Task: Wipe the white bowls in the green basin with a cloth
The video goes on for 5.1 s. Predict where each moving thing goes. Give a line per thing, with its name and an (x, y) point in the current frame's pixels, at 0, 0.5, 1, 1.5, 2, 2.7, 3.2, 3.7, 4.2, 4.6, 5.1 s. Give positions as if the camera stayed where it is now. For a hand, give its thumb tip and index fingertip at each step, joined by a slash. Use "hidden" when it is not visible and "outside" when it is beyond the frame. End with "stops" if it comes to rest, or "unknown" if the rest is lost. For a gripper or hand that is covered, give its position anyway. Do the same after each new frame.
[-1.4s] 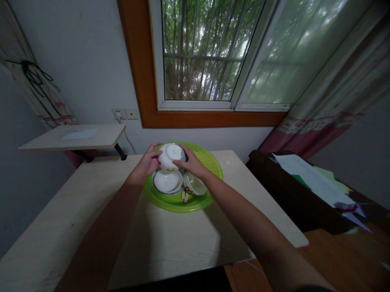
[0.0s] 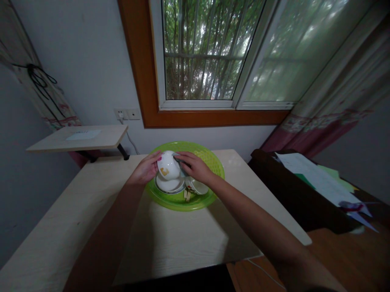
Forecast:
white bowl with flower print: (168, 165) (170, 174) (169, 176) (169, 175) (170, 172) (173, 168) (168, 167) (169, 167) (169, 166) (169, 164) (167, 160)
left hand: (162, 156)/(163, 151) (168, 161)/(166, 152) (170, 161)/(169, 154) (169, 160)/(166, 153) (171, 161)/(169, 156) (175, 175)/(173, 169) (170, 162)/(166, 153) (170, 164)/(168, 152) (171, 164)/(167, 154) (170, 164)/(167, 154) (165, 160)/(161, 151)
right hand: (182, 163)/(173, 157) (181, 167)/(173, 161) (179, 175)/(168, 167) (176, 179)/(168, 167) (176, 183)/(172, 157) (177, 178)/(175, 156) (181, 168)/(171, 158) (179, 171)/(168, 161) (179, 170)/(169, 160) (177, 172)/(168, 162) (175, 178)/(166, 165)

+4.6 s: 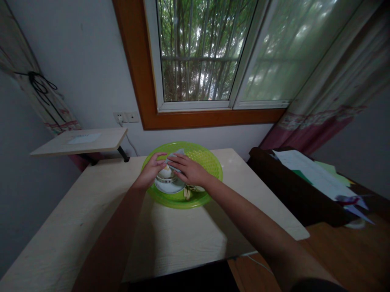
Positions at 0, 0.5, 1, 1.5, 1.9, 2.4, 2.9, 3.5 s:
grey cloth: (175, 157) (175, 157) (176, 160) (181, 161) (180, 165) (181, 166) (185, 159) (182, 157)
left hand: (169, 164)/(166, 155) (164, 161)/(160, 152) (163, 160)/(158, 155) (162, 160)/(156, 157) (161, 159)/(156, 155) (162, 162)/(158, 156) (161, 158)/(163, 151) (167, 159)/(170, 155)
right hand: (176, 172)/(167, 162) (175, 177)/(166, 165) (176, 169)/(171, 155) (181, 167)/(177, 152) (176, 175)/(177, 151) (176, 177)/(178, 148) (175, 174)/(181, 145) (175, 170)/(178, 148)

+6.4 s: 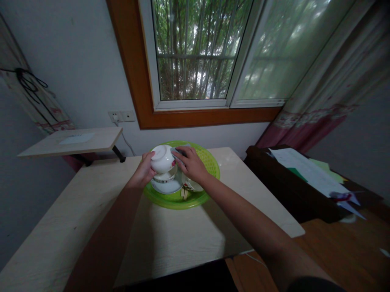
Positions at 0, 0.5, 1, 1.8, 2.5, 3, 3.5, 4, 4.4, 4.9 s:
grey cloth: (177, 153) (181, 156) (173, 161) (175, 171) (177, 174) (175, 173) (179, 172) stops
right hand: (177, 161)/(170, 153) (180, 158)/(176, 151) (175, 166)/(169, 162) (174, 166)/(172, 163) (174, 168)/(173, 167) (174, 169)/(171, 164) (176, 167)/(177, 168) (177, 168)/(172, 163) (179, 166)/(179, 169) (178, 165)/(175, 161)

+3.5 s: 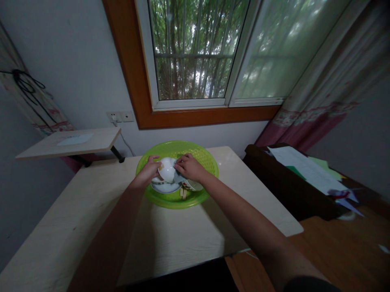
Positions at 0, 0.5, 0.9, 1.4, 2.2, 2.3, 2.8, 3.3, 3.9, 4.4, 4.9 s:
grey cloth: (179, 171) (178, 169) (180, 172) (179, 170) (181, 174) (181, 175) (184, 176) (184, 175) (175, 159) (177, 160) (176, 157)
left hand: (162, 164)/(160, 157) (164, 164)/(161, 158) (166, 165)/(161, 157) (166, 165)/(162, 157) (166, 164)/(162, 158) (165, 164)/(162, 158) (166, 164)/(162, 159) (167, 163)/(162, 158) (169, 168)/(164, 157) (171, 164)/(166, 150) (168, 155)/(162, 146)
right hand: (175, 167)/(176, 168) (176, 168)/(171, 162) (178, 166)/(178, 168) (177, 165)/(174, 161) (180, 166)/(171, 160) (180, 166)/(172, 159) (181, 164)/(184, 161) (183, 161)/(182, 160) (177, 166)/(173, 165) (181, 163)/(175, 160) (176, 164)/(170, 162)

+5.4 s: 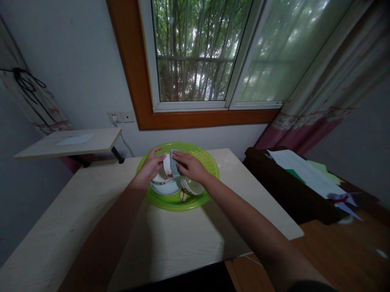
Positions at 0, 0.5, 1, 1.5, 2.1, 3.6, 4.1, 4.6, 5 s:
white bowl with flower print: (169, 165) (169, 165) (168, 163) (171, 163) (169, 157) (172, 158) stops
grey cloth: (175, 165) (171, 162) (170, 162) (174, 157) (181, 156) (181, 162) (179, 166) (181, 161) (180, 167)
right hand: (178, 166)/(170, 158) (175, 170)/(166, 162) (174, 174)/(165, 171) (180, 157)/(176, 148) (180, 158)/(183, 156) (179, 159)/(183, 145) (176, 170)/(181, 145) (181, 158)/(183, 145) (176, 171)/(182, 145)

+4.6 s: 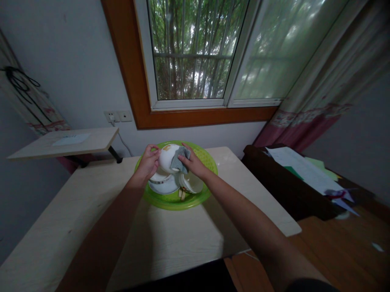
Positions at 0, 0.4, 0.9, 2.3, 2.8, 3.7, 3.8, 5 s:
right hand: (179, 156)/(181, 144) (174, 170)/(180, 144) (179, 157)/(179, 144) (173, 171)/(179, 144) (176, 164)/(181, 142) (175, 168)/(180, 142) (174, 170)/(179, 143) (177, 161)/(178, 144)

